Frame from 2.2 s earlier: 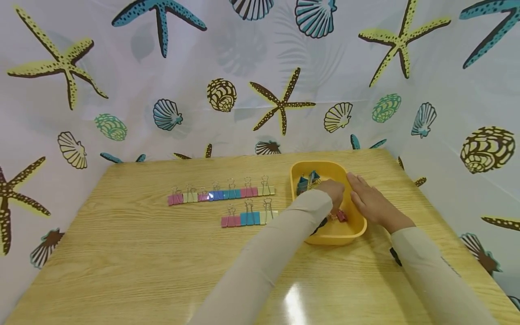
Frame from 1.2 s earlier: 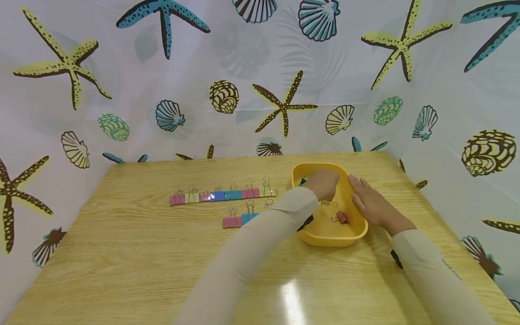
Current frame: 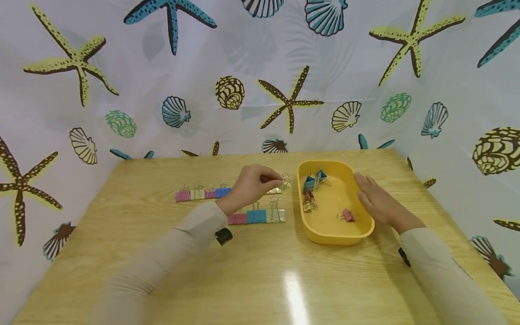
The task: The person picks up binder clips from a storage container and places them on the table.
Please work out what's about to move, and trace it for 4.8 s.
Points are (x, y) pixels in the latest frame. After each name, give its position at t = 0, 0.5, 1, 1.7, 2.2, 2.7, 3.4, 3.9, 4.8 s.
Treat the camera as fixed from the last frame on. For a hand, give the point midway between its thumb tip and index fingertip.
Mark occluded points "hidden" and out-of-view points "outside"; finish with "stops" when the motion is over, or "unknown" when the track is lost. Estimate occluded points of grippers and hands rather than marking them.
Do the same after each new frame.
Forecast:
small yellow binder clip: (286, 183) (239, 195) (219, 217) stops
left hand: (283, 182) (239, 192) (219, 211) (222, 215) (223, 215) (223, 214) (226, 193) (286, 175) (333, 160)

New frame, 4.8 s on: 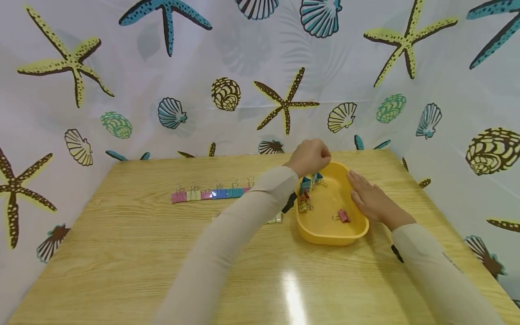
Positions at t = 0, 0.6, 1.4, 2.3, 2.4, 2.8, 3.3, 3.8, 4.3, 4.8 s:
large blue binder clip: (305, 185) hidden hidden hidden hidden hidden (314, 180) (290, 177) (264, 179) (218, 195)
left hand: (328, 160) (323, 175) (320, 180) (317, 180) (317, 178) (316, 176) (313, 172) (291, 168) (263, 171) (218, 186)

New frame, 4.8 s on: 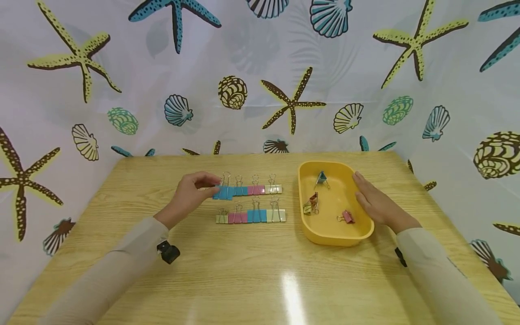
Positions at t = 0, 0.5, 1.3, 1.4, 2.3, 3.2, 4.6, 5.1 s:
large blue binder clip: (223, 193) (201, 208) (204, 216) stops
left hand: (224, 185) (202, 202) (200, 212) (200, 212) (202, 210) (253, 195) (332, 190) (328, 191)

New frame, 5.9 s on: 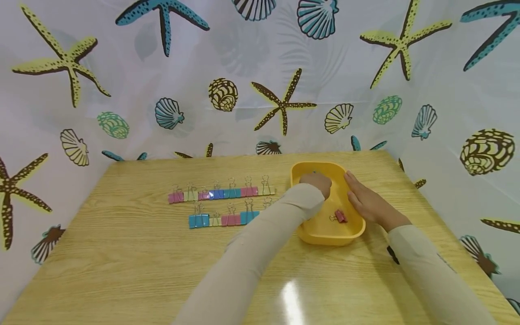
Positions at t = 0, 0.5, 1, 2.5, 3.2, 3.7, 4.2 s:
pink binder clip: hidden hidden hidden (326, 202) (326, 206) (302, 212) (263, 209)
left hand: (324, 190) (319, 196) (323, 197) (329, 195) (329, 196) (306, 203) (266, 201)

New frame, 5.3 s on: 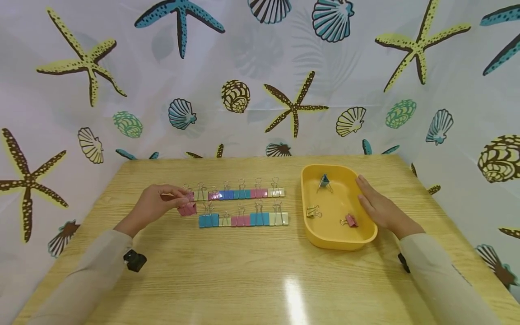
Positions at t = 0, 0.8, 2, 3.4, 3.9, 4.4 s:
pink binder clip: (188, 209) (189, 221) stops
left hand: (194, 199) (194, 209) (199, 207) (257, 195) (304, 189) (326, 191)

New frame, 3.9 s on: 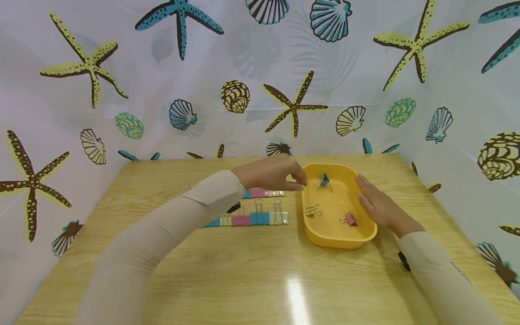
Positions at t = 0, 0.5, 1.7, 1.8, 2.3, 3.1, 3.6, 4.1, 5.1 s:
medium yellow binder clip: (311, 211) (311, 211) hidden hidden hidden hidden (325, 211) (279, 206) (171, 219)
left hand: (303, 188) (326, 190) (324, 202) (324, 200) (322, 200) (327, 201) (330, 205) (284, 199) (180, 207)

